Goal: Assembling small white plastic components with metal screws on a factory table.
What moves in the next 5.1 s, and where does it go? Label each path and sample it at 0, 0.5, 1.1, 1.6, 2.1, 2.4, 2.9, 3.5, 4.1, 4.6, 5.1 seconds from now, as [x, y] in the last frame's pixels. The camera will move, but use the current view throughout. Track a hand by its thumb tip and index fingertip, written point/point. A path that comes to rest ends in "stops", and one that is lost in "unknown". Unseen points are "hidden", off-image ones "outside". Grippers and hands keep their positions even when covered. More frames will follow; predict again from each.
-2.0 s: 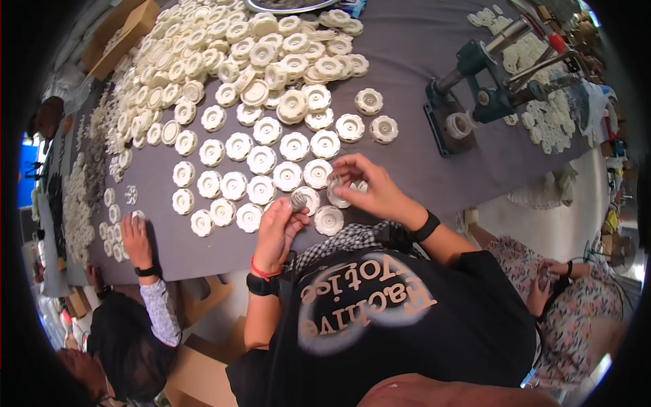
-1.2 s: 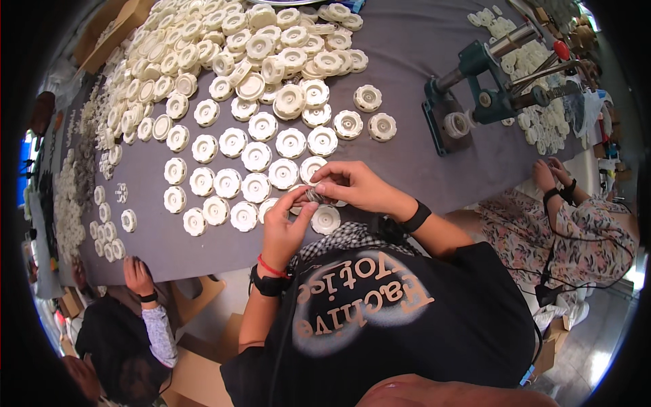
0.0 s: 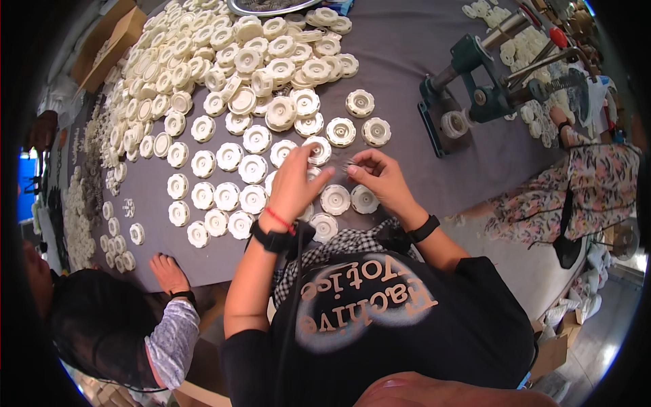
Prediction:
small bunch of metal springs: [308, 204] [321, 207] [323, 215] [330, 211] [335, 204] [332, 204] [302, 216] [323, 225] hidden hidden hidden
metal coil spring: hidden hidden hidden hidden hidden hidden [350, 203] [370, 198] hidden hidden hidden
white scalloped plastic cap: [323, 227] [323, 227] [323, 227] [323, 227] [323, 227] [323, 227] [323, 227] [323, 227] [323, 227] [323, 227] [321, 204]
white scalloped plastic cap: [336, 199] [336, 199] [336, 199] [336, 199] [336, 199] [336, 199] [336, 199] [336, 199] [336, 199] [335, 197] [336, 177]
white scalloped plastic cap: [364, 198] [364, 198] [364, 198] [364, 198] [364, 198] [364, 198] [364, 198] [364, 198] [366, 197] [368, 196] [366, 182]
left hand: [331, 172]/[316, 148] [315, 217]/[312, 204] [327, 222]/[324, 217] [326, 209]/[328, 206] [335, 210]/[328, 207] [324, 207]/[322, 208] [289, 207]/[298, 207] [318, 223]/[324, 223] [318, 225]/[318, 216] [332, 239]/[318, 198] [323, 207]/[303, 165]
right hand: [352, 167]/[352, 164] [327, 198]/[326, 205] [336, 201]/[338, 209] [337, 212]/[341, 209] [340, 193]/[343, 201] [338, 210]/[342, 205] [351, 211]/[345, 180] [372, 207]/[375, 196] [335, 219]/[335, 203] [341, 234]/[322, 202] [324, 158]/[320, 119]

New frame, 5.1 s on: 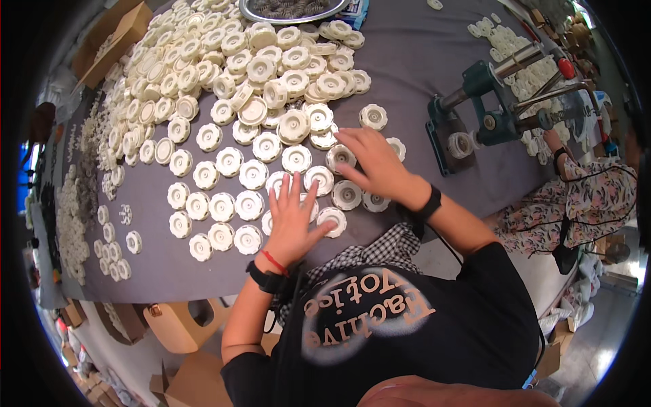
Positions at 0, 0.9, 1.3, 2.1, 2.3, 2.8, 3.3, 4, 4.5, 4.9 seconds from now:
large bunch of metal springs: hidden hidden hidden outside [242, 138] [292, 259] [283, 245] [286, 251] [294, 251] [288, 249]
left hand: [334, 225]/[315, 182] [209, 148]/[197, 131] [242, 202]/[224, 187] [254, 223]/[244, 210] [234, 208]/[242, 179] [266, 239]/[293, 230] [292, 249]/[290, 233] [295, 249]/[296, 239] [309, 254]/[299, 238] [287, 246]/[289, 241]
right hand: [338, 175]/[336, 136] [305, 20]/[309, 11] [298, 25]/[300, 12] outside [253, 146]/[245, 136] [295, 274]/[282, 254] [295, 243]/[299, 234] [307, 245]/[312, 238] [311, 237]/[312, 230] [313, 251]/[300, 233]

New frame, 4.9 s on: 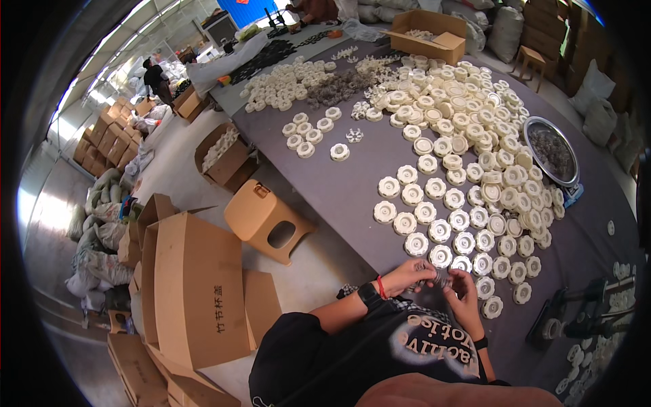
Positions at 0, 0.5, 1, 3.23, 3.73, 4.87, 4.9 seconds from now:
large bunch of metal springs: [431, 274] [434, 280] [438, 280] [390, 247] stops
left hand: [434, 272]/[433, 272] [443, 283]/[445, 284] [447, 282]/[450, 283] [385, 227]/[405, 236] stops
right hand: [444, 290]/[450, 274] [449, 282]/[450, 276] [454, 278]/[449, 278] unknown

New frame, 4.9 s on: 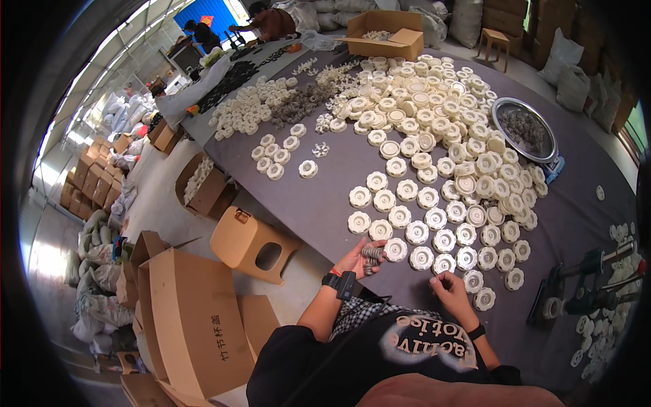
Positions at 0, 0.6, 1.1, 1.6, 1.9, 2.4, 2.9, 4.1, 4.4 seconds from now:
large bunch of metal springs: [370, 256] [371, 256] [372, 256] [372, 256] [371, 256] [200, 152] [177, 145] [348, 235] [348, 234]

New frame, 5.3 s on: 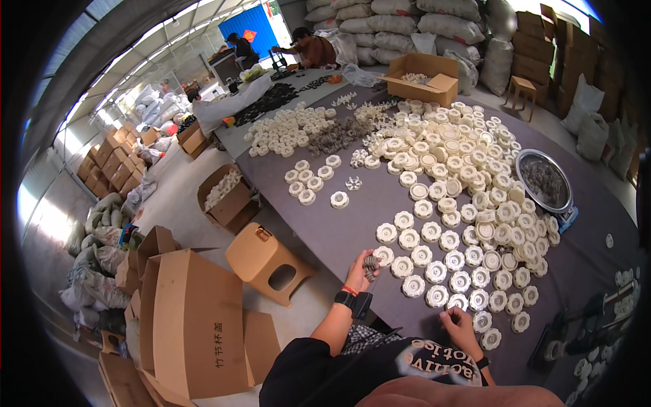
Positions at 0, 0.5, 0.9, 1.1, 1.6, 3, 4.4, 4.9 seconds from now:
large bunch of metal springs: [370, 266] [369, 265] [371, 269] [368, 268] [378, 285] [422, 328] [433, 323] [407, 313]
metal coil spring: hidden hidden hidden hidden hidden hidden [456, 318] [453, 299]
left hand: [363, 251]/[372, 251] [362, 251]/[372, 250] [363, 254]/[374, 254] [359, 253]/[368, 256] [371, 274]/[380, 273] [429, 318]/[435, 324] [439, 326]/[440, 322] [411, 301]/[413, 308]
right hand: [442, 314]/[443, 320] [441, 314]/[442, 319] [442, 319]/[443, 324] [439, 320]/[442, 323] [463, 313]/[466, 310] [453, 322]/[460, 313] [456, 320]/[447, 322] [446, 310]/[447, 297]

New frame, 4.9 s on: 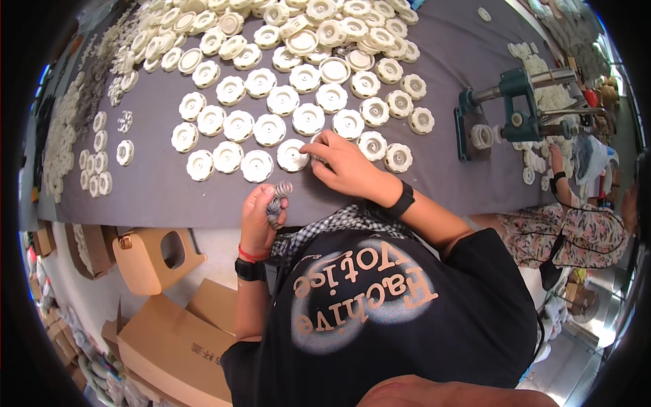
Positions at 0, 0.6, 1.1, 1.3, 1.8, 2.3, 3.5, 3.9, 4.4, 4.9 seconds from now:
large bunch of metal springs: [277, 203] [270, 195] [260, 208] [257, 210] [249, 206] [229, 200] [223, 208] [232, 193] [214, 193] [248, 225]
metal coil spring: hidden hidden hidden hidden hidden hidden hidden [203, 164] [190, 182] [190, 182]
left hand: [269, 188]/[279, 191] [279, 191]/[278, 185] [253, 207]/[260, 210] [245, 200]/[257, 202] [231, 191]/[241, 182] [234, 198]/[225, 184] [206, 197]/[213, 193] [232, 184]/[228, 182] [219, 191]/[221, 186] [229, 205]/[239, 195]
right hand: [319, 165]/[306, 150] [286, 178]/[282, 178] [272, 214]/[261, 198] [264, 177]/[267, 161] [242, 181]/[236, 165] [227, 187]/[237, 189] [205, 159]/[201, 151] [208, 160]/[201, 154] [215, 190]/[202, 183] [195, 134]/[188, 126]

